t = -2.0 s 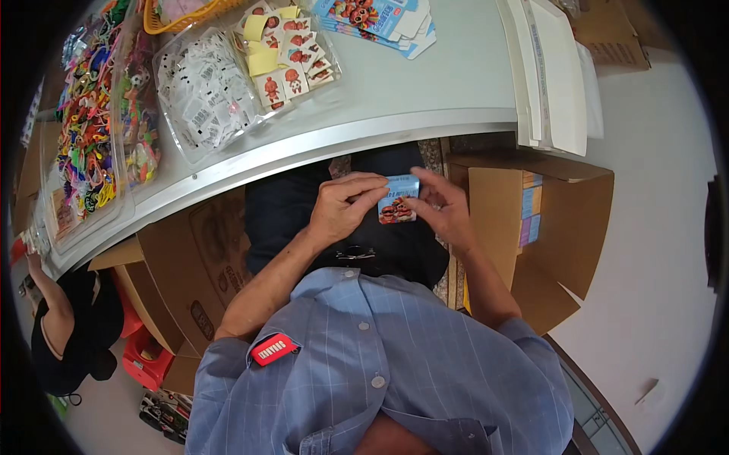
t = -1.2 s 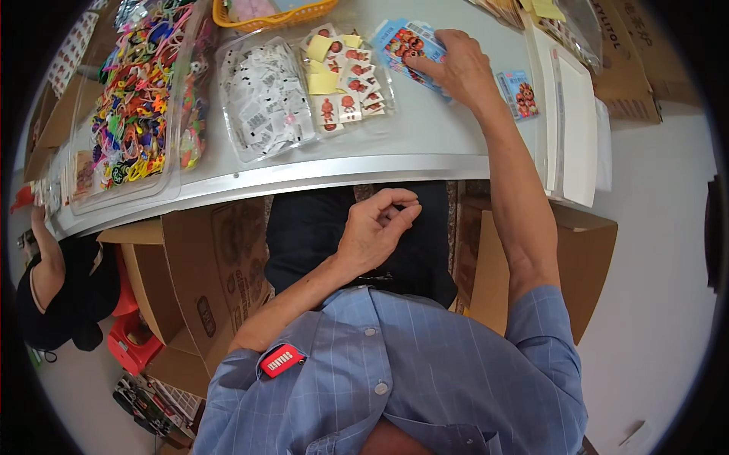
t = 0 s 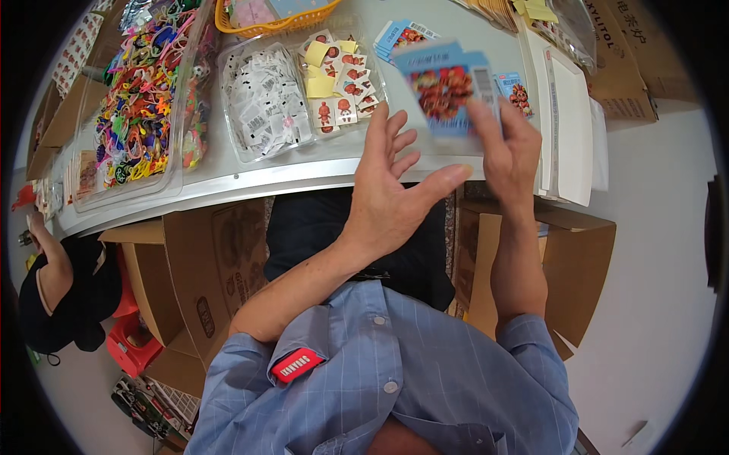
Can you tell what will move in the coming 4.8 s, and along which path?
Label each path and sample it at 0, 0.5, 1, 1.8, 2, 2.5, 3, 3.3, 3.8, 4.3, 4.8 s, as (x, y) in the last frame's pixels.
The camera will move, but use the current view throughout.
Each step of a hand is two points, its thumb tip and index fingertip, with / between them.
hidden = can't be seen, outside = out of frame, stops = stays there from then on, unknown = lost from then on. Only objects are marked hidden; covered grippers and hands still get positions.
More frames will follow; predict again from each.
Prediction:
blue cartoon carton with flaps: (450, 89) (423, 78) (411, 56) (444, 42) (417, 63) (418, 66) (445, 61) (435, 59) (420, 60) (418, 64) (408, 64)
left hand: (449, 167)/(394, 109) (419, 172)/(417, 157) (453, 112)/(407, 90) (448, 122)/(421, 97) (449, 121)/(421, 93) (450, 121)/(420, 92) (443, 132)/(418, 106) (461, 114)/(425, 88) (450, 111)/(416, 86) (442, 133)/(436, 116) (441, 130)/(414, 101)
right hand: (474, 107)/(474, 116) (437, 80)/(439, 81) (416, 71)/(446, 41) (456, 49)/(460, 50) (426, 73)/(447, 65) (425, 74)/(440, 47) (457, 74)/(455, 73) (444, 69)/(461, 63) (431, 71)/(433, 60) (429, 56)/(424, 28) (434, 59)/(454, 41)

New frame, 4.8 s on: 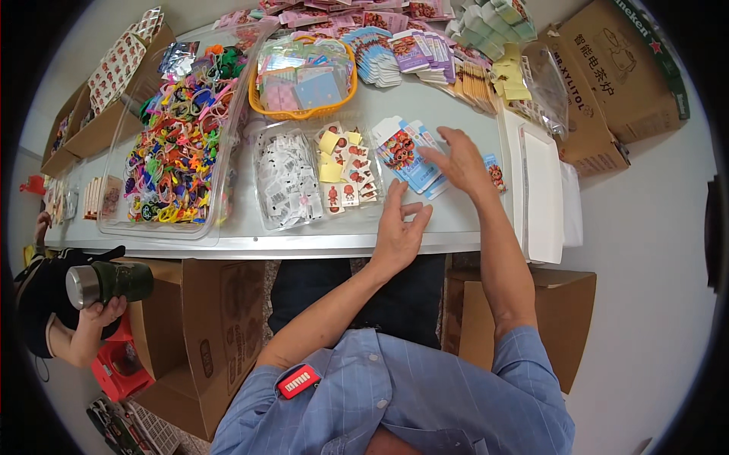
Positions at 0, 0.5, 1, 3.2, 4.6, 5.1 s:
blue cartoon carton with flaps: (403, 151) (411, 151) (441, 156) (415, 156) stops
green thermos with steel lid: (111, 283) (111, 283) (111, 283) (491, 213) (620, 198) (579, 138)
left hand: (428, 210)/(407, 185) (430, 211)/(407, 182) (356, 298)/(348, 290) (475, 261)/(463, 200) (422, 235)/(422, 227) (424, 242)/(425, 230)
right hand: (424, 148)/(442, 129) (426, 144)/(435, 148) (463, 156)/(460, 166) (496, 253)/(529, 195) (615, 192)/(628, 198) (571, 131)/(589, 139)

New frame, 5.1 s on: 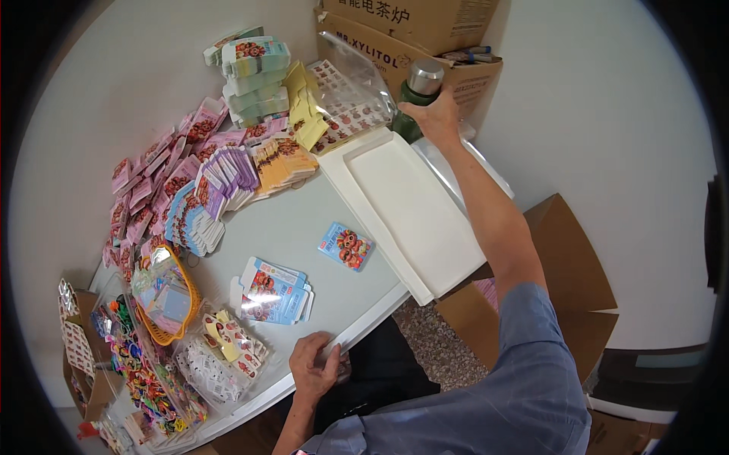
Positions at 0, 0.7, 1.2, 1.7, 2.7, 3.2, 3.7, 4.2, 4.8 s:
blue cartoon carton with flaps: (271, 291) (271, 291) (271, 291) (271, 291) (312, 378) (327, 414) (331, 399) (359, 396) (364, 406)
green thermos with steel lid: (417, 100) (407, 100) (407, 101) (403, 105) stops
left hand: (336, 346)/(327, 338) (337, 348)/(328, 339) (340, 349)/(329, 341) (339, 342)/(330, 336) (329, 406)/(317, 351) (350, 440)/(349, 401) (338, 393)/(327, 379) (352, 397)/(337, 375) (351, 394)/(339, 374)
right hand: (402, 105)/(432, 86) (391, 105)/(426, 90) (388, 108)/(417, 113) (303, 268)/(311, 233) (324, 356)/(318, 357) (342, 415)/(321, 405) (339, 391)/(335, 370) (368, 382)/(364, 368) (371, 387)/(366, 376)

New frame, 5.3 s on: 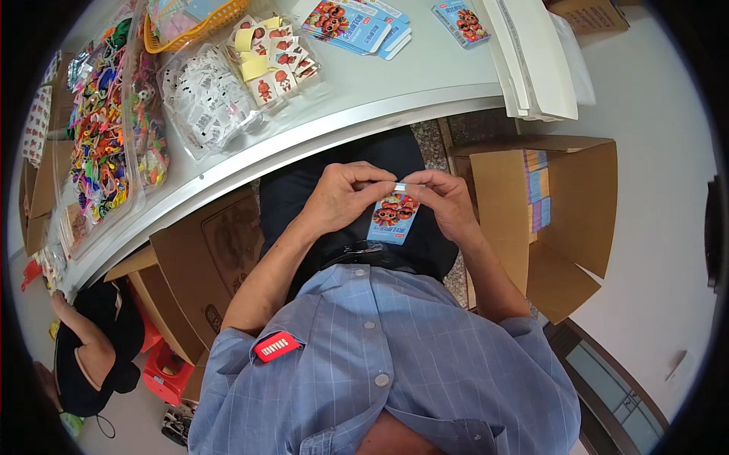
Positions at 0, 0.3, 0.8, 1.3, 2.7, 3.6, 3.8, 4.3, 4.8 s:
blue cartoon carton with flaps: (394, 214) (393, 214) (404, 190) (307, 179) (220, 145) (288, 168) (273, 166) (258, 171) (255, 169)
light blue card packet: outside outside outside outside outside (280, 120) hidden hidden hidden
left hand: (388, 187)/(391, 182) (384, 195)/(389, 188) (384, 199)/(387, 178) (312, 170)/(323, 154) (238, 160)/(225, 142) (304, 180)/(293, 157) (294, 180)/(284, 157) (275, 189)/(262, 165) (272, 187)/(259, 164)
right hand: (411, 190)/(404, 184) (413, 193)/(405, 188) (415, 204)/(414, 178) (380, 201)/(364, 186) outside (297, 95)/(290, 78) (291, 127)/(280, 120) (274, 68)/(265, 56) (273, 68)/(272, 51)

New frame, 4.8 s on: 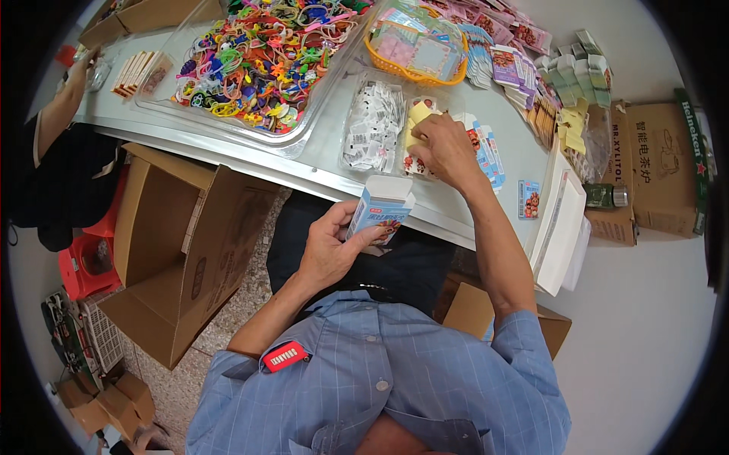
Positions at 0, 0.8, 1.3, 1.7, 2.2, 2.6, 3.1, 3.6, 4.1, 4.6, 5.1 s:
blue cartoon carton with flaps: (382, 212) (378, 219) (374, 221) (366, 217) (364, 213) (360, 204) (366, 206) (364, 202) (352, 196) (329, 202) (325, 199)
small yellow-backed sticker: (417, 141) (392, 211) hidden hidden hidden hidden hidden hidden hidden hidden hidden
small white sachet: hidden hidden hidden (372, 136) (379, 118) (393, 141) (374, 194) hidden hidden hidden hidden
yellow toy with pale loop: hidden hidden hidden hidden hidden hidden hidden hidden hidden (279, 112) (290, 74)
left hand: (377, 230)/(374, 205) (381, 233)/(378, 206) (372, 239)/(368, 214) (364, 234)/(359, 211) (363, 232)/(358, 209) (357, 223)/(353, 199) (366, 224)/(360, 199) (359, 223)/(355, 197) (350, 216)/(344, 191) (328, 223)/(321, 202) (325, 220)/(318, 197)
right hand: (418, 147)/(425, 134) (411, 212)/(405, 203) (376, 148)/(373, 123) (373, 144)/(374, 130) (389, 118)/(390, 115) (419, 145)/(418, 140) (399, 191)/(394, 180) (408, 157)/(405, 149) (375, 139)/(370, 128) (289, 110)/(297, 101) (299, 77)/(307, 89)

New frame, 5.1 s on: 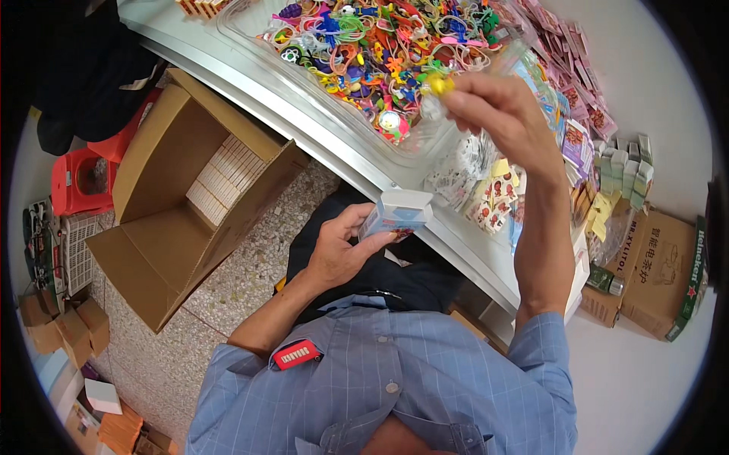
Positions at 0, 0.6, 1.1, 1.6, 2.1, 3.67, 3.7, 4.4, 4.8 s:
blue cartoon carton with flaps: (395, 216) (438, 263) (462, 309) (438, 312) (438, 313) (551, 291) (559, 284) (560, 268) (560, 268)
flat blue cartoon carton: (523, 214) (523, 214) (523, 214) (523, 214) (523, 214) (523, 214) (523, 214) (528, 205) (532, 266)
yellow toy with pale loop: (436, 91) (456, 267) hidden hidden hidden hidden hidden hidden hidden
left hand: (390, 238)/(387, 211) (427, 278)/(432, 251) (444, 313)/(453, 300) (435, 300)/(439, 300) (434, 303)/(441, 298) (483, 287)/(484, 268) (476, 290)/(478, 274) (440, 282)/(439, 276) (460, 310)/(470, 266)
right hand: (449, 102)/(443, 113) (472, 275)/(470, 265) (482, 313)/(475, 305) (445, 312)/(442, 305) (446, 313)/(447, 306) (529, 296)/(550, 294) (536, 289)/(556, 286) (511, 213)/(540, 209) (541, 270)/(540, 263)

